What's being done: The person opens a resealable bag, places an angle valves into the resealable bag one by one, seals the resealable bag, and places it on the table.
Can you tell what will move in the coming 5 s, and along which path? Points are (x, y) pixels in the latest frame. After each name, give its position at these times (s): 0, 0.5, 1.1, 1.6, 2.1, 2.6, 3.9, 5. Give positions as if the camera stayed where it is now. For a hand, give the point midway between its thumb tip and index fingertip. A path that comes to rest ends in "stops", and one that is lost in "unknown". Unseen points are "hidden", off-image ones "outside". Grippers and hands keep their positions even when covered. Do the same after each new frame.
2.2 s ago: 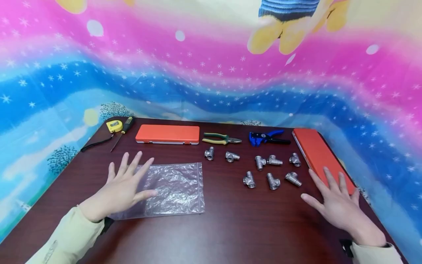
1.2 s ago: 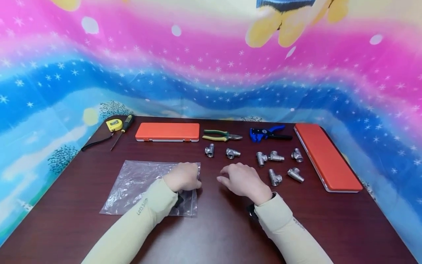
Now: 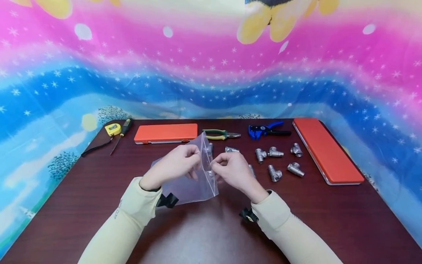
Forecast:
clear resealable plastic bag: (191, 178) (193, 177) (196, 169) (203, 160) (202, 158) (187, 180) (196, 172) (183, 178)
left hand: (197, 161) (196, 163) (188, 167) (193, 154) (177, 151) (167, 163) (182, 159) (177, 152)
right hand: (208, 166) (210, 164) (208, 167) (205, 163) (214, 159) (198, 177) (205, 162) (205, 167)

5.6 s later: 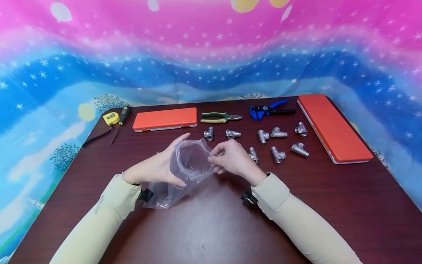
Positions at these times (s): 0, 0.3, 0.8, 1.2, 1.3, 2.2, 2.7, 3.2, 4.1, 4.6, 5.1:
clear resealable plastic bag: (185, 173) (183, 176) (185, 180) (182, 184) (182, 184) (177, 183) stops
chrome angle valve: (209, 134) (209, 134) (209, 134) (209, 134) (207, 134) (204, 155) (195, 167) (196, 177) stops
chrome angle valve: (233, 134) (233, 134) (233, 134) (233, 134) (233, 134) (233, 134) (233, 134) (232, 135) (232, 135) (235, 135) (223, 140)
left hand: (185, 159) (192, 164) (193, 166) (191, 173) (191, 173) (187, 172) stops
right hand: (206, 159) (208, 162) (215, 156) (209, 131) (207, 131) (202, 155) (192, 168) (202, 157) (227, 135) (232, 135) (220, 142)

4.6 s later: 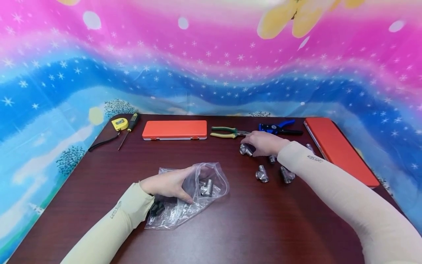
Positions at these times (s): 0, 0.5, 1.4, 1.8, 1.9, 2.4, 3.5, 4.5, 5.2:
chrome angle valve: (246, 150) (236, 154) (205, 178) (204, 181) (204, 181) (204, 181) (204, 181) hidden hidden
chrome angle valve: (262, 174) (262, 174) (262, 174) (262, 174) (262, 174) (262, 174) (237, 170) (198, 183) (198, 183)
right hand: (242, 149) (234, 156) (203, 180) (209, 175) (219, 171) (257, 170) (234, 171) (206, 173) (268, 154)

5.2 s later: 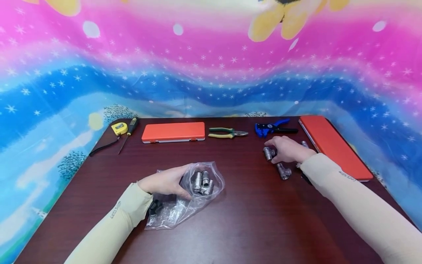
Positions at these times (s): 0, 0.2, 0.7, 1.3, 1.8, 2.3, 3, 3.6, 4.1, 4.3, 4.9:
chrome angle valve: (269, 153) (268, 152) (266, 152) (240, 155) (207, 174) (205, 178) hidden hidden hidden hidden hidden
chrome angle valve: (284, 172) (284, 172) (284, 172) (284, 172) (284, 172) (284, 172) (283, 170) (283, 172) (242, 167) (223, 172) (201, 181)
right hand: (264, 152) (264, 152) (262, 153) (235, 157) (203, 176) (216, 166) (275, 169) (275, 170) (236, 168) (218, 173) (197, 181)

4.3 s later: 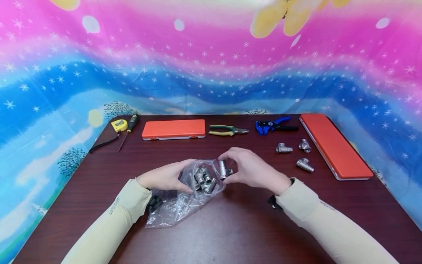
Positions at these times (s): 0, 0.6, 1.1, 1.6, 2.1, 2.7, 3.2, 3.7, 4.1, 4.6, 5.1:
chrome angle valve: (224, 169) (202, 178) (215, 190) hidden hidden hidden hidden hidden hidden hidden hidden
chrome angle valve: (305, 165) (305, 165) (305, 165) (305, 165) (305, 166) (270, 162) (216, 173) (203, 176) hidden hidden hidden
right hand: (218, 171) (198, 178) (214, 170) (281, 156) (300, 166) (264, 163) (212, 174) (203, 171) (252, 143) (277, 150) (278, 151)

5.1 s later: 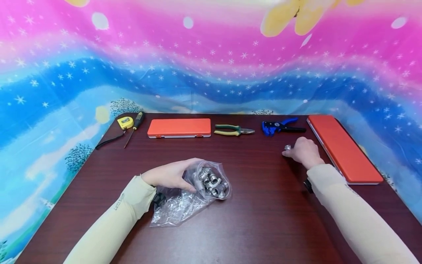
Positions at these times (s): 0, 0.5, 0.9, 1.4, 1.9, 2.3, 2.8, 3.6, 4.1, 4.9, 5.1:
chrome angle valve: (288, 150) (256, 153) (223, 175) (208, 184) (207, 191) (207, 191) (207, 191) (207, 191) (207, 191) hidden hidden
chrome angle valve: (313, 148) (313, 148) (313, 148) (313, 148) (313, 148) (313, 148) (312, 147) (281, 149) (222, 174) (203, 181) (203, 181)
right hand: (284, 152) (252, 152) (220, 174) (204, 183) (252, 152) (304, 146) (309, 149) (278, 151) (221, 174) (212, 195) (205, 206)

